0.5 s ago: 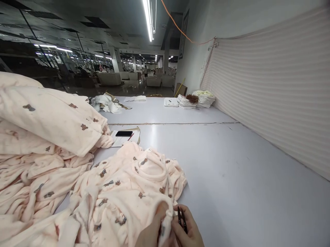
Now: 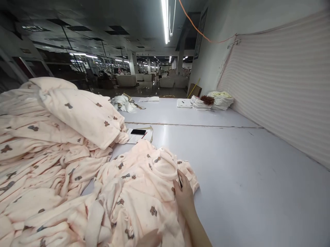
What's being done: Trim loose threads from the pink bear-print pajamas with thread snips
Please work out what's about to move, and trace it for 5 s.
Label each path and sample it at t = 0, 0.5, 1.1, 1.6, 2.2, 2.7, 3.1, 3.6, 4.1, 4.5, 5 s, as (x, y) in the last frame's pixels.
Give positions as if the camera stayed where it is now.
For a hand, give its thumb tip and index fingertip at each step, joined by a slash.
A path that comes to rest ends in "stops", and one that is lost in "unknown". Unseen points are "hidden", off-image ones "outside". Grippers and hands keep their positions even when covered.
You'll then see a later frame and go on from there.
black thread snips: (180, 180) (180, 193) (183, 170) (182, 177) (183, 189) (176, 188) (189, 196) (189, 182) (187, 194) (180, 206) (184, 207)
pink bear-print pajama top: (144, 202) (140, 203) (149, 186) (149, 187) (145, 193) (143, 204) (147, 188) (147, 190) (145, 199) (142, 202) (141, 201)
right hand: (175, 181)/(176, 173) (172, 193)/(173, 187) (177, 173)/(180, 173) (176, 178)/(177, 174) (177, 189)/(176, 186) (172, 188)/(170, 187) (182, 190)/(181, 191) (184, 178)/(182, 178) (181, 191)/(178, 189) (180, 207)/(173, 198) (179, 203)/(177, 203)

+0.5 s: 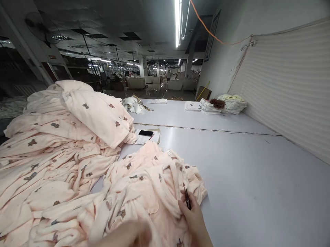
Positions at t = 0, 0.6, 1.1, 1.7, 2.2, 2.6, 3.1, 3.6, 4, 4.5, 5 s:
black thread snips: (188, 200) (191, 176) (190, 183) (192, 197) (183, 194) (197, 204) (198, 189) (196, 202) (189, 215) (192, 216) (184, 215)
pink bear-print pajama top: (147, 206) (156, 189) (156, 190) (152, 196) (150, 207) (154, 191) (154, 193) (152, 203) (149, 205) stops
left hand: (155, 213)/(157, 211) (173, 214)/(180, 202) (179, 221)/(180, 222) (161, 226)/(163, 226) outside (179, 196)/(181, 187) (172, 221)/(178, 218) (181, 213)/(185, 207) (175, 215)/(180, 207) (176, 210)/(178, 204) (176, 216)/(180, 211)
right hand: (179, 199)/(180, 193) (185, 178)/(189, 178) (184, 183)/(185, 180) (185, 196)/(184, 192) (179, 193)/(177, 192) (190, 197)/(188, 198) (192, 184)/(190, 185) (189, 199)/(186, 196) (189, 215)/(181, 205) (188, 211)/(185, 210) (185, 218)/(179, 214)

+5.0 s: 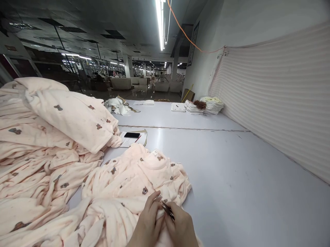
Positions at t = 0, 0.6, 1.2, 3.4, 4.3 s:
black thread snips: (168, 211) (179, 215) (177, 218) (181, 176) (179, 188)
pink bear-print pajama top: (131, 208) (132, 207) (131, 208) (136, 184) (134, 187)
left hand: (160, 212)/(165, 207) (160, 213)/(165, 208) (160, 213)/(164, 208) (168, 193)/(172, 187) (167, 186)/(171, 185)
right hand: (169, 213)/(164, 210) (173, 214)/(171, 209) (174, 216)/(170, 208) (176, 174)/(177, 171) (177, 186)/(174, 185)

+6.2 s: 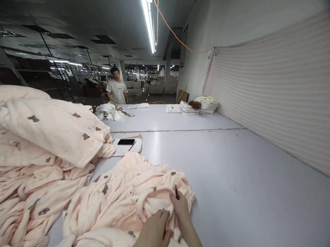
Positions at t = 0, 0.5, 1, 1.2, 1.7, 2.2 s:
black thread snips: (177, 193) (181, 205) (179, 223) (183, 223) (182, 221) (182, 231)
pink bear-print pajama top: (129, 209) (129, 208) (132, 215) stops
left hand: (169, 228)/(170, 212) (166, 203)/(165, 210) (165, 213)/(167, 215) (165, 217)/(167, 218) (172, 227)/(170, 225) (169, 226)/(168, 218)
right hand: (171, 191)/(171, 189) (175, 203)/(176, 206) (175, 222)/(173, 212) (176, 220)/(175, 211) (175, 220)/(174, 222) (177, 228)/(173, 224)

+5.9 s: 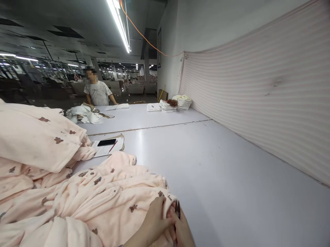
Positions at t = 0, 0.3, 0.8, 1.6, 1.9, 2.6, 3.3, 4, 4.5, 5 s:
black thread snips: (178, 209) (169, 202) (159, 209) (147, 209) (160, 204) (152, 222) (150, 214) (166, 184) (160, 186) (155, 193)
pink bear-print pajama top: (121, 209) (117, 205) (117, 205) (115, 203) (116, 204) (116, 205) (115, 204) (120, 193) (118, 192) (115, 193)
left hand: (169, 220)/(169, 206) (150, 209)/(156, 207) (148, 206)/(153, 206) (139, 207)/(137, 207) unknown
right hand: (170, 207)/(168, 200) (163, 203)/(161, 200) (157, 209)/(153, 201) (146, 209)/(142, 206) (156, 203)/(155, 201) (149, 224)/(147, 220) (144, 216)/(145, 211) (160, 183)/(160, 186) (156, 185)/(154, 187) (153, 194)/(150, 190)

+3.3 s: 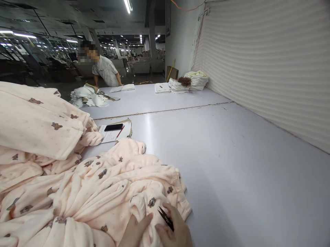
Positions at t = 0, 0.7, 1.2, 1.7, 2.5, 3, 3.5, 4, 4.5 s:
black thread snips: (166, 219) (183, 182) (177, 188) (172, 196) (171, 211) (169, 215) (166, 219) (164, 223) (175, 195)
pink bear-print pajama top: (124, 204) (129, 191) (126, 192) (122, 195) (117, 201) (115, 205) (117, 205) (114, 206) (114, 203)
left hand: (152, 211)/(149, 203) (177, 195)/(176, 183) (161, 187)/(162, 186) (156, 191)/(159, 188) (152, 193)/(154, 188) (152, 194)/(150, 193) (154, 194)/(148, 200) (154, 195)/(149, 200) (149, 207)/(149, 203)
right hand: (159, 223)/(159, 215) (176, 181)/(175, 183) (172, 187)/(169, 187) (169, 198)/(164, 191) (161, 208)/(165, 219) unknown

